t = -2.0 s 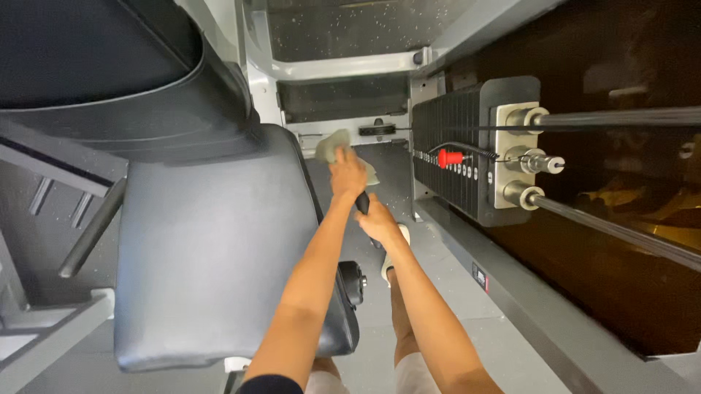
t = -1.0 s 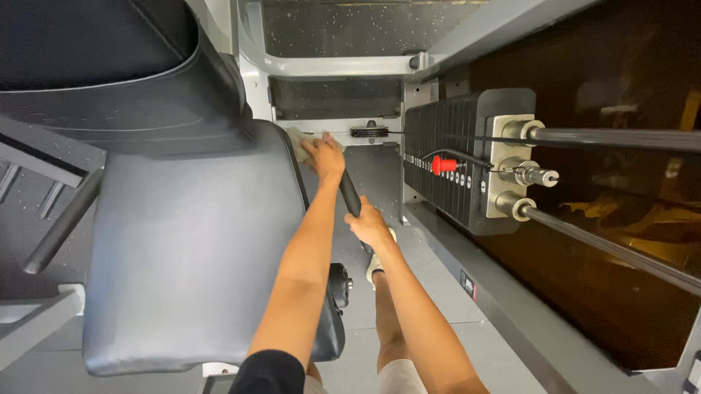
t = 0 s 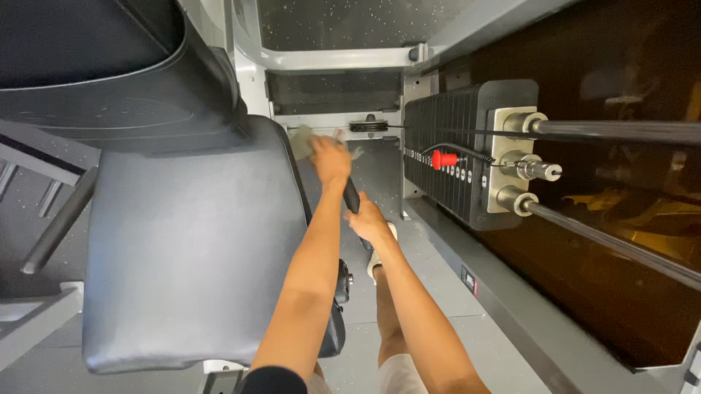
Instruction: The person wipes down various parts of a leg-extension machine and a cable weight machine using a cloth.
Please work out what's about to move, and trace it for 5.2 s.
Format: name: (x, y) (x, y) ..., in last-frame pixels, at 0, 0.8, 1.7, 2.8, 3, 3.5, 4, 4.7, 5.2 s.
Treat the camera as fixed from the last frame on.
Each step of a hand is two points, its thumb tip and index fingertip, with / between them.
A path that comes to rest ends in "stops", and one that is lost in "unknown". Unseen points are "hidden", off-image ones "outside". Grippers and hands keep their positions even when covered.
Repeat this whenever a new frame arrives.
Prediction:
left hand: (344, 147)/(328, 137) (342, 152)/(333, 146) (341, 145)/(324, 141) (348, 158)/(341, 147) (353, 161)/(342, 153) (343, 149)/(331, 145) (320, 140)/(311, 138) (323, 130)/(313, 139) (344, 147)/(336, 142)

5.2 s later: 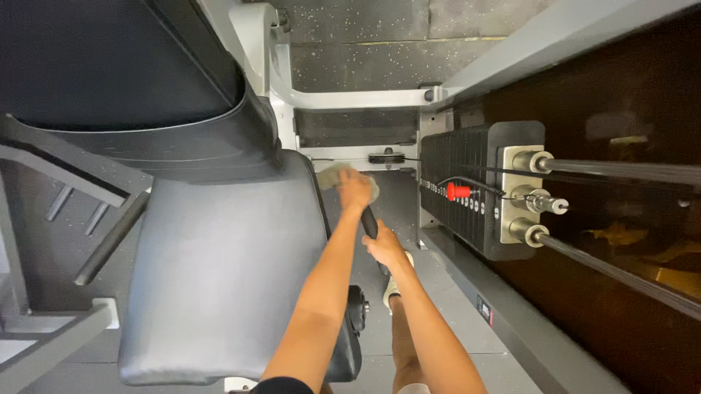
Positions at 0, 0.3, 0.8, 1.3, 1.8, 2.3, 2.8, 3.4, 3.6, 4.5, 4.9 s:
grey-green cleaning cloth: (341, 177) (327, 167) (332, 172) (333, 173) (338, 178) (337, 177) (335, 176) (327, 170) (336, 175) (334, 175) (353, 193)
left hand: (362, 178)/(355, 173) (342, 169)/(331, 170) (344, 169)/(334, 172) (350, 168)/(339, 173) (366, 171)/(350, 173) (372, 179)/(357, 180) (363, 176)/(347, 174) (340, 166)/(322, 168) (374, 181)/(350, 173) (365, 181)/(351, 173) (365, 188)/(353, 179)

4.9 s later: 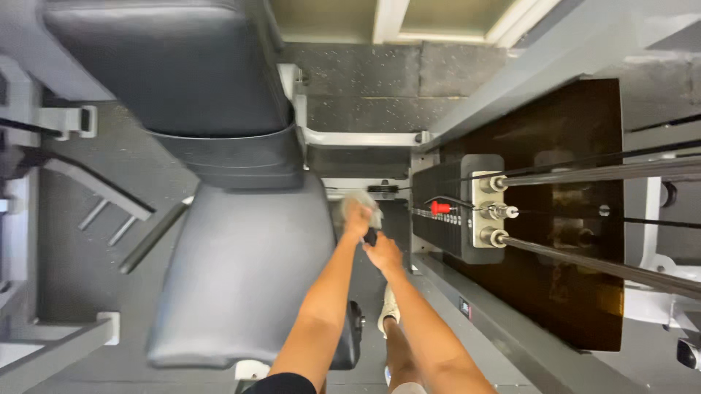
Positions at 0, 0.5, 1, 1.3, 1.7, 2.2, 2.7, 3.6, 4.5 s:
grey-green cleaning cloth: (359, 209) (378, 294) (355, 393) outside outside outside outside hidden hidden
left hand: (370, 205)/(359, 198) (371, 275)/(377, 281) (353, 362)/(355, 342) outside/(376, 381) outside outside outside unknown
right hand: (364, 244)/(375, 242) (366, 315)/(381, 280) outside/(389, 367) outside outside outside outside unknown

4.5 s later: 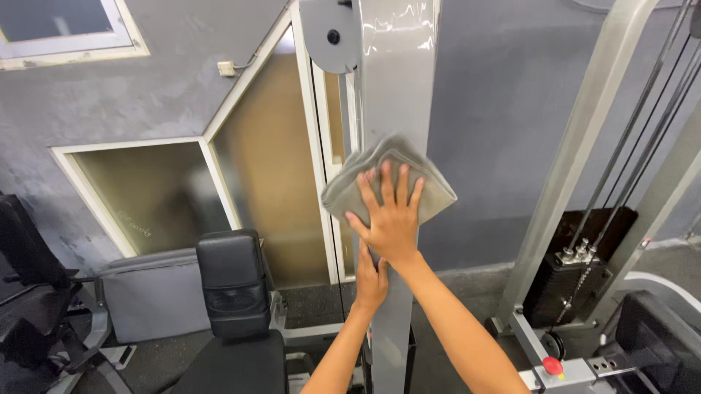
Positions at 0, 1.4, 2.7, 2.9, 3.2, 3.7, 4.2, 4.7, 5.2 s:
grey-green cleaning cloth: (388, 184) (385, 215) (387, 191) (387, 202) (375, 195) (376, 200) (377, 196) (398, 202) (383, 219)
left hand: (384, 256)/(364, 233) (378, 255)/(365, 233) (383, 240)/(362, 213) (380, 242)/(365, 219) (376, 236)/(363, 213) (375, 236)/(364, 215) (370, 233)/(360, 209) (361, 241)/(353, 212) (340, 223)/(346, 207)
right hand: (349, 208)/(360, 172) (359, 232)/(357, 207) (359, 204)/(363, 174) (364, 214)/(368, 184) (349, 207)/(344, 180) (350, 215)/(347, 188) (355, 207)/(355, 181) (387, 209)/(391, 177) (363, 224)/(371, 198)

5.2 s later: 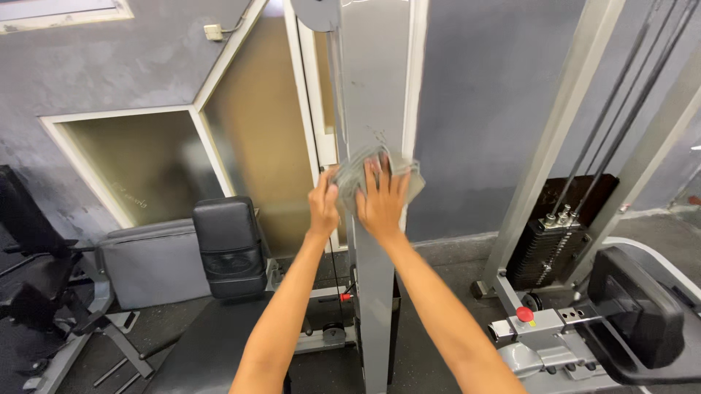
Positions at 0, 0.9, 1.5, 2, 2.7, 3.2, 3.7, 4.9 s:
grey-green cleaning cloth: (377, 180) (379, 216) (384, 156) (384, 166) (380, 217) (381, 208) (382, 197) (376, 236)
left hand: (335, 185)/(341, 170) (329, 182)/(346, 152) (324, 191)/(344, 171) (324, 211)/(344, 192) (336, 243)/(347, 232) (329, 246)/(349, 231) (339, 251)/(351, 234) (387, 251)/(392, 227)
right hand: (357, 185)/(365, 159) (361, 218)/(363, 195) (366, 162)/(375, 134) (360, 178)/(372, 148) (362, 220)/(371, 198) (364, 209)/(376, 187) (364, 203)/(375, 177) (389, 194)/(373, 179)

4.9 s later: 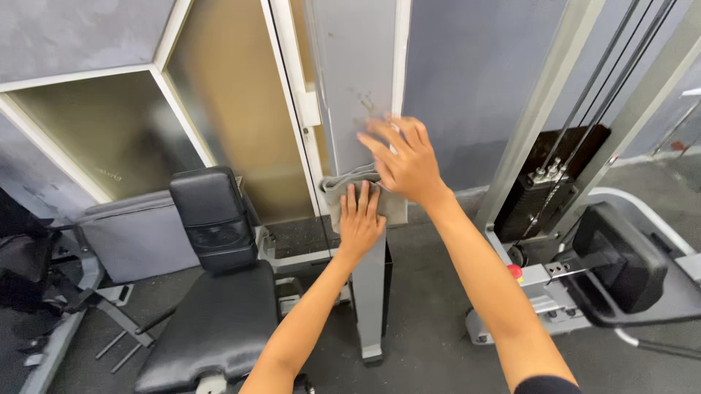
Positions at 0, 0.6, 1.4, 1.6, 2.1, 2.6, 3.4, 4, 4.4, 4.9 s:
grey-green cleaning cloth: (363, 197) (374, 228) (368, 214) (369, 225) (367, 221) (367, 223) (373, 243) (370, 236) (371, 237) (373, 246)
left hand: (375, 212)/(379, 187) (389, 237)/(387, 220) (393, 221)/(388, 203) (392, 229)/(389, 217) (391, 224)/(385, 223) (395, 227)/(390, 215) (395, 245)/(389, 238) (397, 237)/(387, 240) (394, 240)/(390, 233) (397, 256)/(392, 244)
right hand: (374, 153)/(356, 137) (355, 134)/(344, 108) (354, 152)/(352, 123) (353, 154)/(352, 127) (357, 155)/(355, 130) (361, 156)/(357, 131) (361, 159)/(359, 136) (362, 159)/(359, 139) (366, 158)/(370, 151) (366, 162)/(370, 150)

